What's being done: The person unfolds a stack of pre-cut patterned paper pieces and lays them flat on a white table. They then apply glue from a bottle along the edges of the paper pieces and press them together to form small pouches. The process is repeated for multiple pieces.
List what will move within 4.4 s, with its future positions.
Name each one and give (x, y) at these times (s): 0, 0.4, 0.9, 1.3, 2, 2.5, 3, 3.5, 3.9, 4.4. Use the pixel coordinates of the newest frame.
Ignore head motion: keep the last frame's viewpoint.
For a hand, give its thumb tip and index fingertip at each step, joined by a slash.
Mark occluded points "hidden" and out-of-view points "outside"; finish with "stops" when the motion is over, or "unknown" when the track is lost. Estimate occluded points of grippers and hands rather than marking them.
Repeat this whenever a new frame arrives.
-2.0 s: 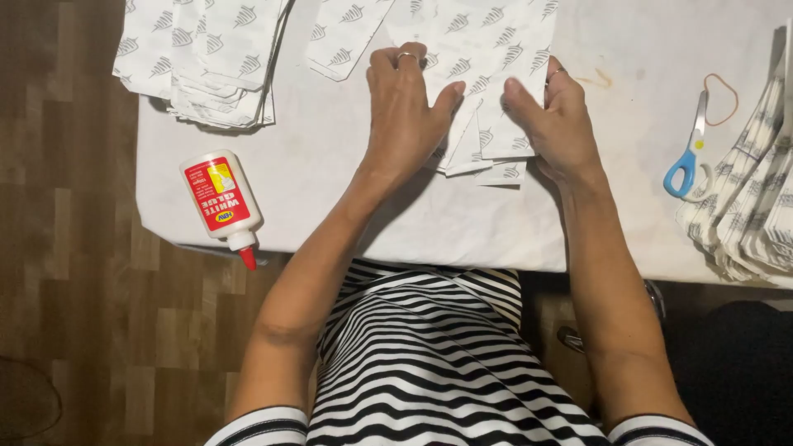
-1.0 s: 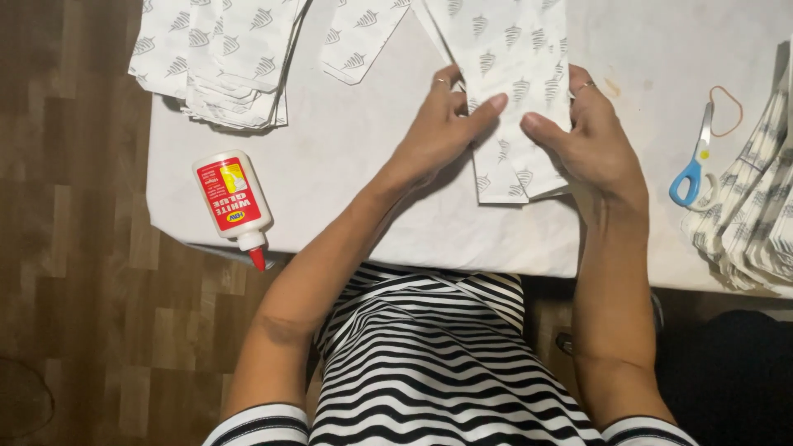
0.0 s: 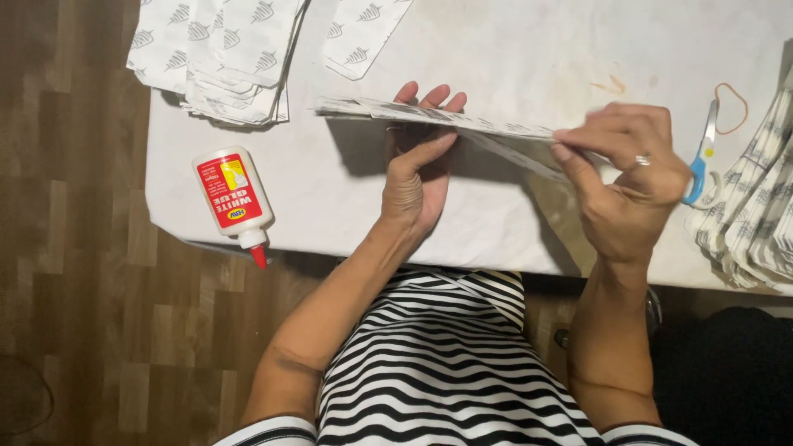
stack of patterned paper pouches: (458, 125) (464, 130) (476, 163) (470, 142) (470, 155) (467, 155) (467, 153) (463, 155) (483, 185) (465, 218)
left hand: (449, 137)/(418, 87) (455, 138)/(426, 92) (392, 165)/(354, 111) (413, 144)/(378, 92) (414, 151)/(392, 111) (412, 147)/(389, 109) (411, 145)/(390, 107) (408, 148)/(393, 106) (394, 163)/(357, 96) (616, 242)/(619, 271)
right hand: (557, 137)/(567, 135) (540, 191)/(615, 111) (546, 170)/(574, 150) (574, 183)/(613, 136) (604, 155)/(604, 149) (593, 161)/(597, 153) (561, 176)/(577, 152) (565, 172)/(569, 169) (600, 196)/(629, 182) (595, 261)/(641, 280)

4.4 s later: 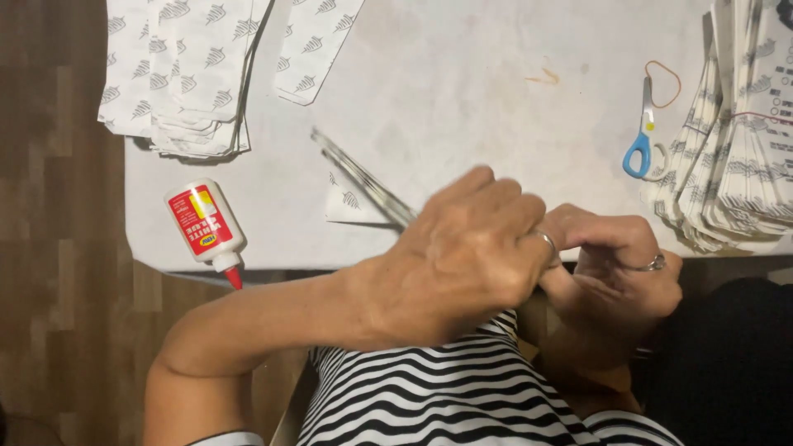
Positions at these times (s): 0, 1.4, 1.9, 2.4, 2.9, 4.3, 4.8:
stack of patterned paper pouches: (396, 208) (408, 232) (454, 254) (454, 247) (451, 236) (545, 61) hidden
left hand: (527, 209)/(535, 236) (486, 289)/(505, 298) (453, 250)/(473, 257) (486, 243)/(478, 255) (529, 310)/(517, 231) (314, 96)/(301, 61) (323, 98)/(315, 62)
right hand: (528, 234)/(563, 243) (514, 298)/(524, 289) (563, 249)/(560, 241) (540, 233)/(540, 238) (524, 252)/(531, 244) (654, 67)/(670, 62) unknown

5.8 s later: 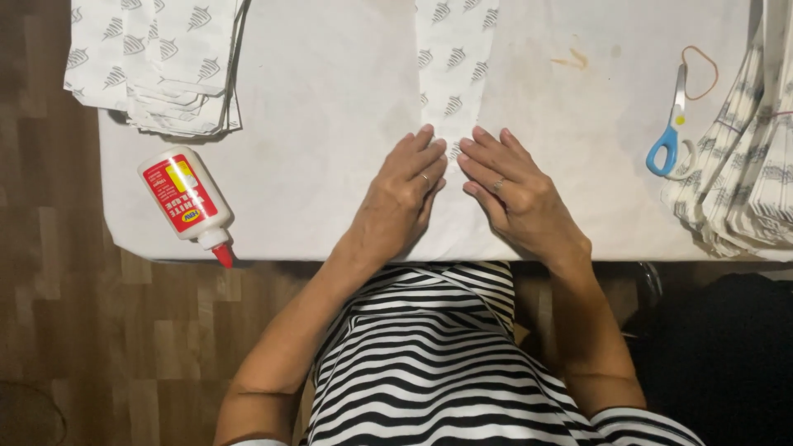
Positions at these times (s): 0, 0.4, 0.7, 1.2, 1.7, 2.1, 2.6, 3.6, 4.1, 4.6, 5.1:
tapered patterned paper piece: (455, 59) (486, 80) (485, 81) (483, 79) (504, 66) (586, 63) (595, 86) stops
tapered patterned paper piece: (193, 41) (193, 41) (193, 41) (193, 41) (193, 41) (285, 49) (523, 78) (521, 87) (523, 62) stops
left hand: (449, 178)/(448, 158) (474, 187)/(476, 176) (474, 177)/(470, 173) (467, 171)/(471, 169) (369, 101)/(355, 68) (336, 87)/(292, 36) (483, 165)/(487, 130) (515, 179)/(508, 146) stops
right hand: (461, 180)/(457, 159) (484, 191)/(488, 177) (488, 182)/(493, 182) (490, 178)/(497, 181) (492, 185)/(492, 158) (566, 186)/(567, 160) (563, 187)/(565, 158) (642, 112)/(659, 87) unknown

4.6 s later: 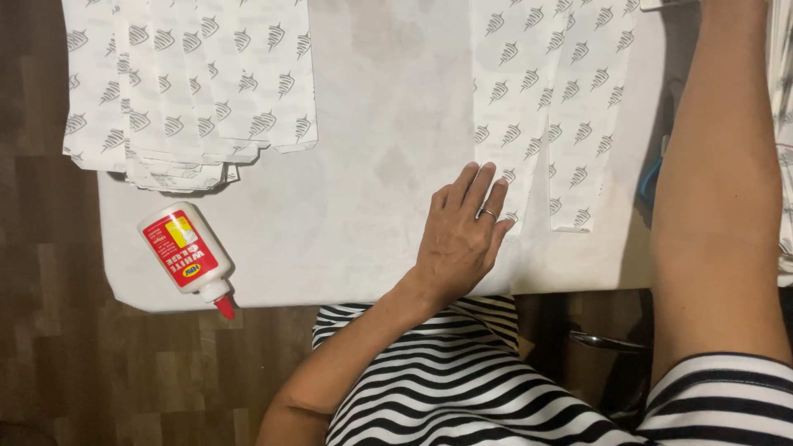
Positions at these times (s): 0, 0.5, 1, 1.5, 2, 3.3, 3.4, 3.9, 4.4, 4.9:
tapered patterned paper piece: (512, 102) (512, 102) (512, 102) (512, 102) (512, 102) (515, 140) (515, 139) (516, 136) (553, 139) (547, 141)
left hand: (512, 219)/(502, 183) (510, 219)/(502, 184) (509, 219)/(501, 182) (512, 216)/(502, 180) (517, 218)/(508, 184) (517, 235)/(507, 231) (518, 233)/(507, 228) (502, 231)/(518, 201) (529, 232)/(544, 203) (534, 237)/(530, 203)
right hand: (623, 14)/outside (620, 49)/(655, 16) (594, 68)/(624, 34) unknown

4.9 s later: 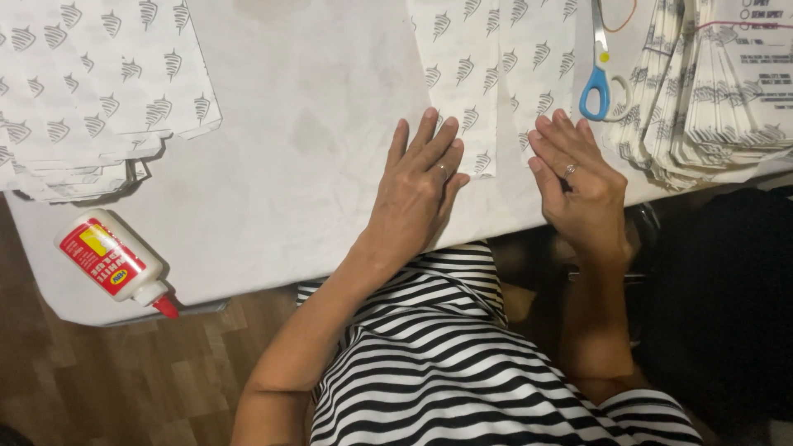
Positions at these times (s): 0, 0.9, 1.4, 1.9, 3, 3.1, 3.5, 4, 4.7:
tapered patterned paper piece: (171, 62) (171, 62) (267, 70) (410, 69) (402, 75) stops
tapered patterned paper piece: hidden hidden (136, 94) (136, 94) (136, 94) (136, 94) (136, 94) (136, 94) (292, 73)
left hand: (472, 173)/(463, 138) (295, 108)/(256, 67) (291, 124)/(255, 79) (435, 165)/(411, 123) (416, 163)/(425, 149) (420, 165)/(432, 143) (428, 172)/(440, 148) (405, 165)/(411, 134) (380, 163)/(310, 118)
right hand: (526, 156)/(528, 132) (530, 148)/(524, 128) (532, 146)/(527, 127) (456, 177)/(457, 149) (438, 165)/(439, 163) (443, 164)/(441, 151) (479, 162)/(480, 135) (456, 168)/(454, 141) (446, 174)/(433, 159)

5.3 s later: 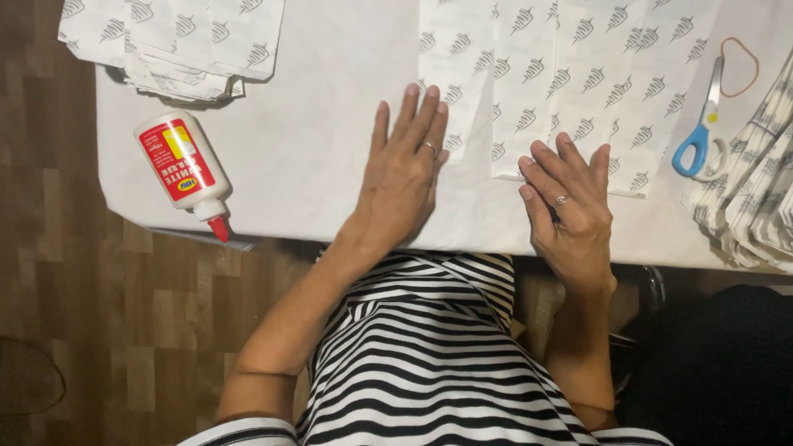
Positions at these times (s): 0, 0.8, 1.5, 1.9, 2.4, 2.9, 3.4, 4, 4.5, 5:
tapered patterned paper piece: (245, 35) (245, 35) (245, 35) (245, 35) (245, 35) (245, 35) (245, 35) (346, 39) (377, 55) (388, 56)
left hand: (445, 150)/(447, 106) (453, 182)/(453, 160) (452, 160)/(450, 151) (439, 159)/(460, 141) (448, 164)/(466, 143) (446, 163)/(467, 143) (351, 72)/(342, 33) (395, 111)/(351, 60) (390, 132)/(386, 86) (394, 139)/(395, 94)
right hand: (523, 185)/(521, 162) (458, 181)/(467, 166) (466, 164)/(472, 165) (535, 164)/(534, 141) (520, 174)/(534, 148) (545, 188)/(568, 162) (606, 188)/(615, 161) (604, 182)/(609, 166) (488, 180)/(498, 151) (458, 160)/(458, 136)

